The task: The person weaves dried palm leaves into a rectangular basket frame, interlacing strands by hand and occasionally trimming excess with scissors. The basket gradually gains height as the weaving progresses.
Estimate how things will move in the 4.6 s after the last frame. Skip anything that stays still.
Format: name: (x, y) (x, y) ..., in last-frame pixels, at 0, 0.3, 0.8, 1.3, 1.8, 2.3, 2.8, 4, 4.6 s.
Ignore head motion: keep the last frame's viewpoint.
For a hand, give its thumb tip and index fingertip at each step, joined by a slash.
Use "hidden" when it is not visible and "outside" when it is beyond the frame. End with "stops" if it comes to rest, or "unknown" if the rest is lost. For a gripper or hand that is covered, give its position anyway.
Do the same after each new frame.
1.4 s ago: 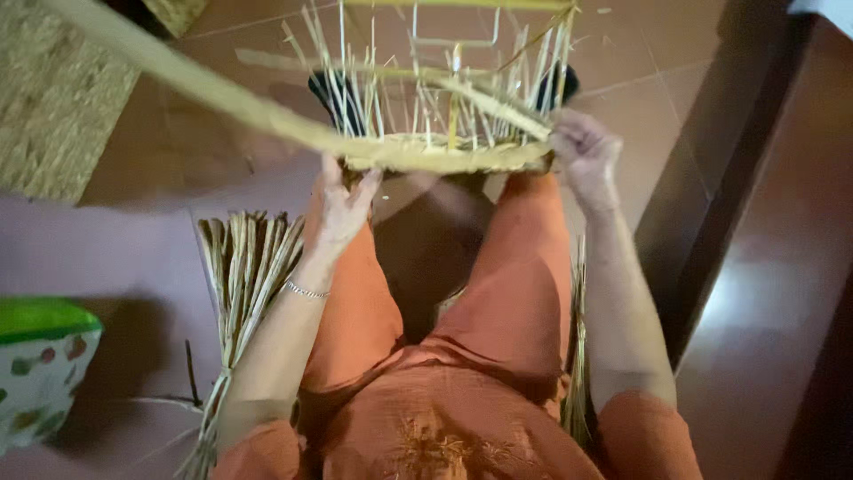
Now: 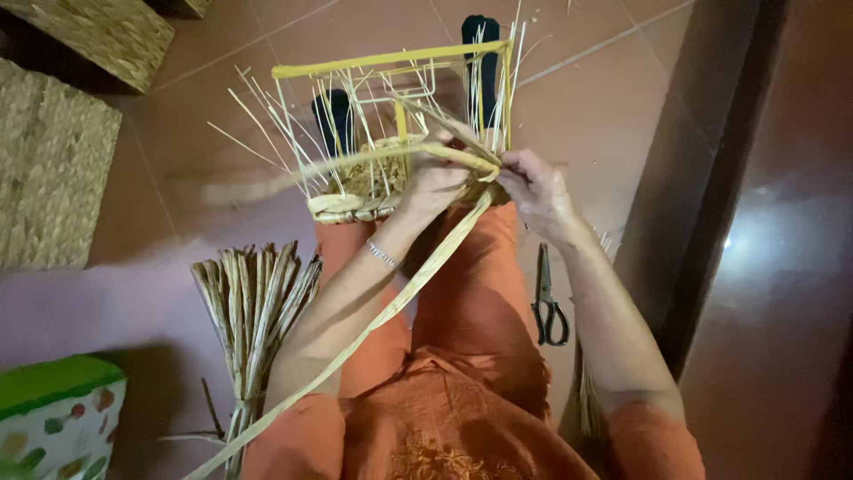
woven basket on yellow wire frame: (403, 144) (406, 150) (407, 149) (409, 147) (410, 146) (407, 142) (407, 140) (408, 149) (419, 156)
long wide dried palm strand: (393, 309) (444, 339) (430, 334) (430, 334) (430, 334) (333, 106) (387, 94) (338, 221) (347, 202)
medium dried palm strand: (367, 155) (378, 170) (344, 196) (357, 239) (366, 235) (433, 281) stops
short dried palm strand: (446, 124) (422, 132) hidden hidden hidden hidden hidden (428, 231) (428, 231)
left hand: (470, 162)/(475, 148) (473, 212)/(488, 203) (421, 189)/(423, 179) (431, 207)/(421, 205) (465, 249)/(467, 192) (446, 179)/(450, 172) (453, 168)/(453, 171) (396, 211)/(389, 212) (344, 210)/(331, 213)
right hand: (498, 176)/(498, 166) (492, 175)/(493, 168) (490, 185)/(488, 176) (492, 170)/(493, 168) (487, 163)/(480, 154) (486, 174)/(479, 164) (491, 172)/(486, 165) (468, 176)/(474, 179) (584, 211)/(585, 208)

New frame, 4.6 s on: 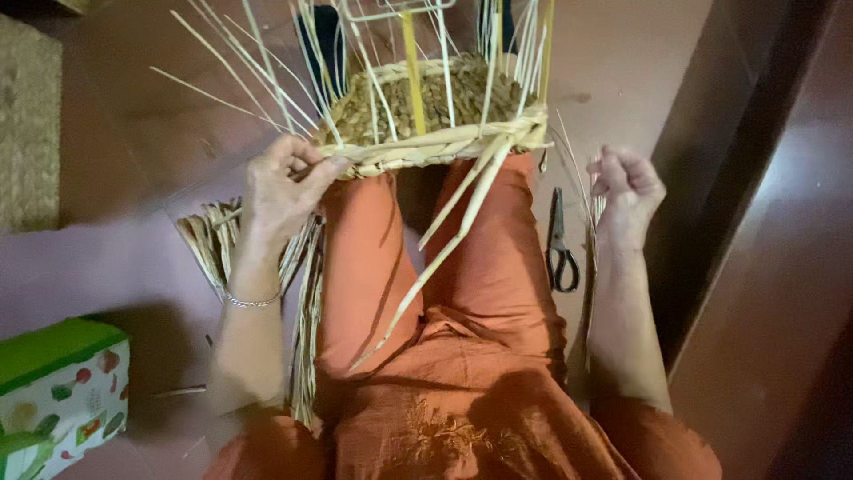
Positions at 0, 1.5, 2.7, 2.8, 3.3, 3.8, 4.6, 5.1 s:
woven basket on yellow wire frame: (420, 91) (406, 72) (406, 72) (406, 72) (406, 72) (406, 72) (406, 72) (404, 63)
medium dried palm strand: (440, 260) (440, 260) (440, 260) (440, 260) (440, 260) (440, 260) (440, 260) (425, 199)
short dried palm strand: (456, 195) (456, 195) (456, 195) (456, 195) (456, 195) (456, 195) (456, 195) (439, 173)
bundle of thin pale sticks: (592, 253) (620, 236) (557, 292) stops
single thin pale stick: hidden hidden (466, 211) (462, 198) (487, 205) (438, 215) hidden hidden
left hand: (337, 161)/(322, 165) (537, 228)/(539, 218) (311, 134)/(309, 137) (306, 132)/(303, 134) (266, 157)/(268, 117) (300, 224)/(326, 214) (431, 373)/(389, 270) (399, 211)/(405, 181)
right hand: (608, 152)/(608, 148) (581, 243)/(594, 241) (579, 227)/(568, 211) (541, 243)/(529, 224) (519, 243)/(510, 232) (550, 230)/(523, 235) (528, 187)/(520, 178) (496, 153)/(460, 110)

